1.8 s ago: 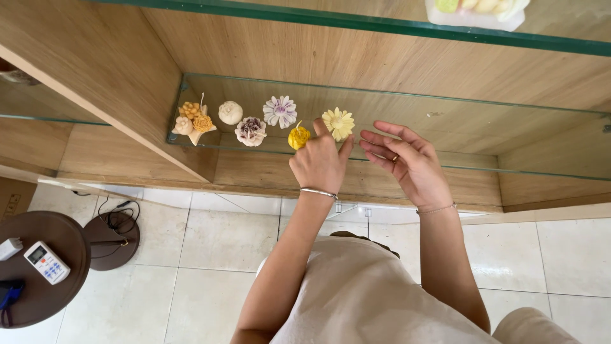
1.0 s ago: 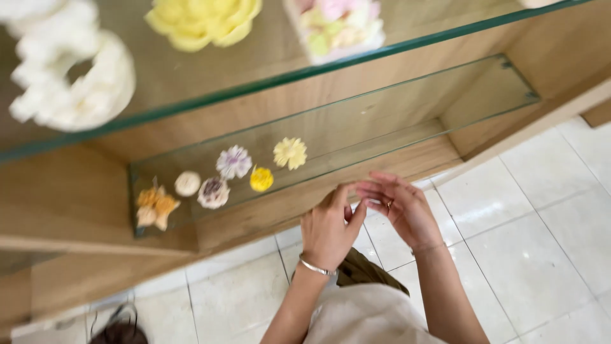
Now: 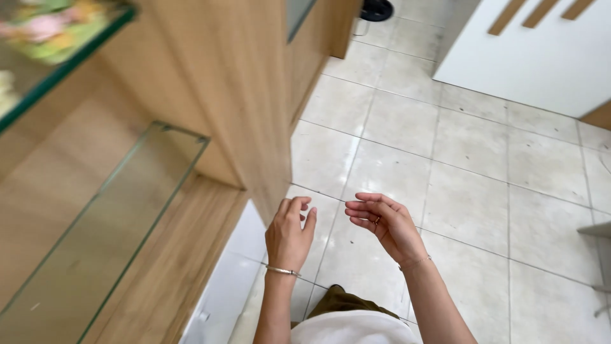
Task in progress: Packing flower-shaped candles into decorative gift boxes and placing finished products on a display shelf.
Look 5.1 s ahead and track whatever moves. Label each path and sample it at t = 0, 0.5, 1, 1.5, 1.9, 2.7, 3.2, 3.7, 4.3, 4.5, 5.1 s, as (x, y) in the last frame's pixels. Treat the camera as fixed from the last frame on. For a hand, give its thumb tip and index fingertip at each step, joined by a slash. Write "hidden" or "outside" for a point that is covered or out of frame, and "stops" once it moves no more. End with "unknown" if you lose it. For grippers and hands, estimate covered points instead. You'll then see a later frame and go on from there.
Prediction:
left hand: (314, 211)/(308, 203) (393, 141)/(388, 135) (406, 46)/(404, 36) (408, 0)/outside outside outside outside outside outside outside outside
right hand: (371, 201)/(357, 196) (447, 143)/(435, 138) (447, 53)/(439, 49) (440, 3)/(434, 2) outside outside outside outside outside outside outside

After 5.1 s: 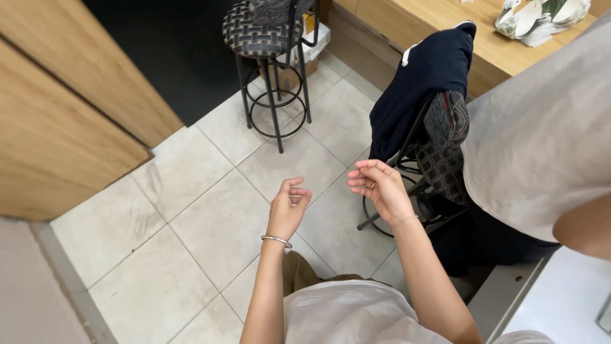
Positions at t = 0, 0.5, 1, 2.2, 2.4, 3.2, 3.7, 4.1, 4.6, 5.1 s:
black bar stool with woven seat and backrest: (271, 55) (271, 55) (268, 30) hidden hidden hidden (304, 30) stops
left hand: (309, 192)/(302, 180) (294, 84)/(280, 70) (292, 57)/(272, 46) unknown
right hand: (365, 167)/(357, 165) (350, 62)/(344, 61) (359, 23)/(355, 21) outside outside (447, 11)/(468, 7) (448, 2)/(463, 0) outside outside outside

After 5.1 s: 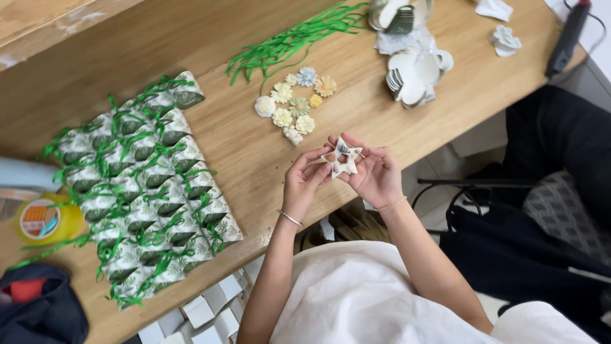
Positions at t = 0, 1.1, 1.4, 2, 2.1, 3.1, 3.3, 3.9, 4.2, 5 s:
white star-shaped candle with seashells: (342, 158) outside outside outside outside outside outside outside outside outside
left hand: (328, 165)/(328, 150) outside outside outside outside outside outside outside outside outside
right hand: (371, 148)/(343, 135) outside outside outside outside outside outside outside outside outside

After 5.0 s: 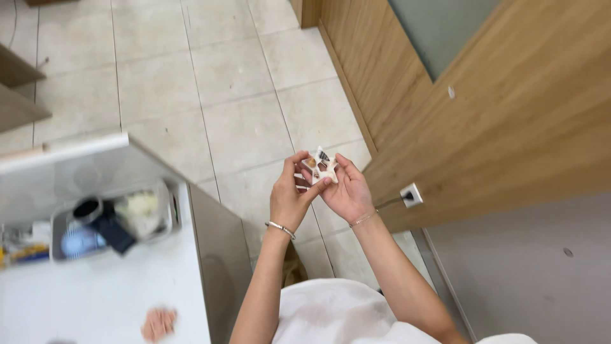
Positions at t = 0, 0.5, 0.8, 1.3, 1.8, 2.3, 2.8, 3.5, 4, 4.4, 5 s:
white star-shaped candle with seashells: (321, 166) (281, 41) outside outside outside outside outside outside outside outside outside
left hand: (329, 179)/(304, 154) (286, 50)/(269, 35) outside outside outside outside outside outside outside outside outside
right hand: (339, 154)/(317, 153) (302, 31)/(285, 31) outside outside outside outside outside outside outside outside outside

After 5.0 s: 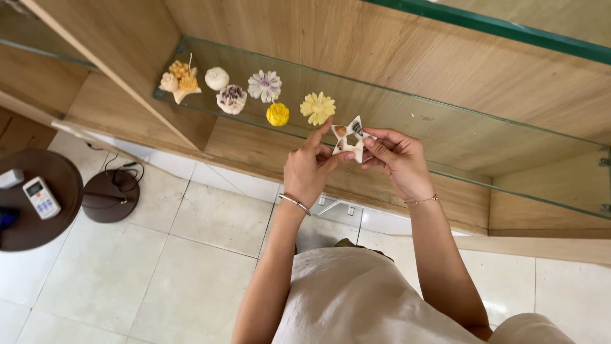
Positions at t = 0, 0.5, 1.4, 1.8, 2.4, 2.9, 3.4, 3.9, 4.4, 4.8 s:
white star-shaped candle with seashells: (351, 140) (352, 125) (350, 117) (350, 117) (346, 126) (346, 126) (346, 126) hidden hidden hidden
left hand: (353, 158)/(330, 118) (336, 155)/(327, 127) (330, 161)/(329, 129) (330, 164)/(329, 128) (318, 181)/(319, 142) (381, 234)/(387, 217) (479, 335)/(473, 328) outside outside outside
right hand: (372, 141)/(363, 130) (373, 126)/(367, 118) (366, 121)/(365, 115) (365, 118)/(365, 115) (414, 184)/(409, 179) (435, 253)/(429, 245) outside outside outside outside

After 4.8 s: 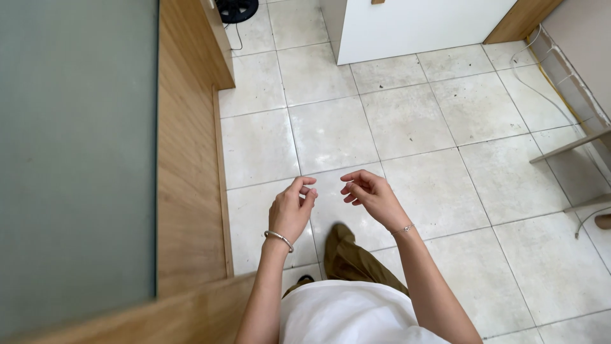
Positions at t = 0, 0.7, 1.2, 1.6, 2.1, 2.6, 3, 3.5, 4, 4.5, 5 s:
left hand: (315, 192)/(314, 184) (320, 48)/(318, 48) outside outside outside outside outside outside outside outside outside
right hand: (350, 183)/(342, 181) (347, 29)/(340, 33) outside outside outside outside outside outside outside outside outside

